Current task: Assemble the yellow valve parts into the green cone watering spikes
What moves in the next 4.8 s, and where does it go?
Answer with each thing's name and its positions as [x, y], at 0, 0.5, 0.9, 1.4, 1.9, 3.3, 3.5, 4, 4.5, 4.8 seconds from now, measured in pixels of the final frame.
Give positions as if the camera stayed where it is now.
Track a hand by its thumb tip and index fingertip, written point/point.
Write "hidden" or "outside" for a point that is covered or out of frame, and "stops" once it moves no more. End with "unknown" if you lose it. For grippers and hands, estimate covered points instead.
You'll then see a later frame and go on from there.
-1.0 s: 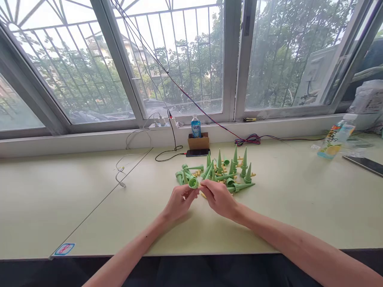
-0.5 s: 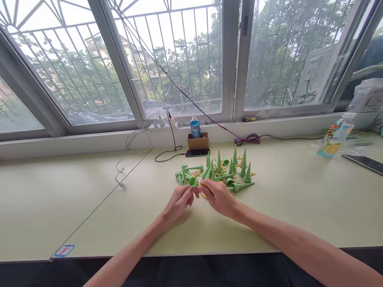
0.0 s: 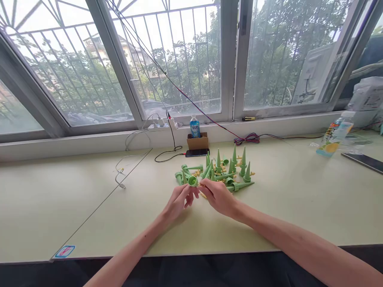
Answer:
left hand: [192, 186]/[197, 197] [192, 185]/[197, 196] [193, 185]/[197, 197] [193, 185]/[195, 197] [193, 184]/[195, 197] [191, 181]/[195, 197] [191, 181]/[194, 197] [190, 182]/[194, 195] [196, 187]/[201, 189] [200, 192]/[202, 189]

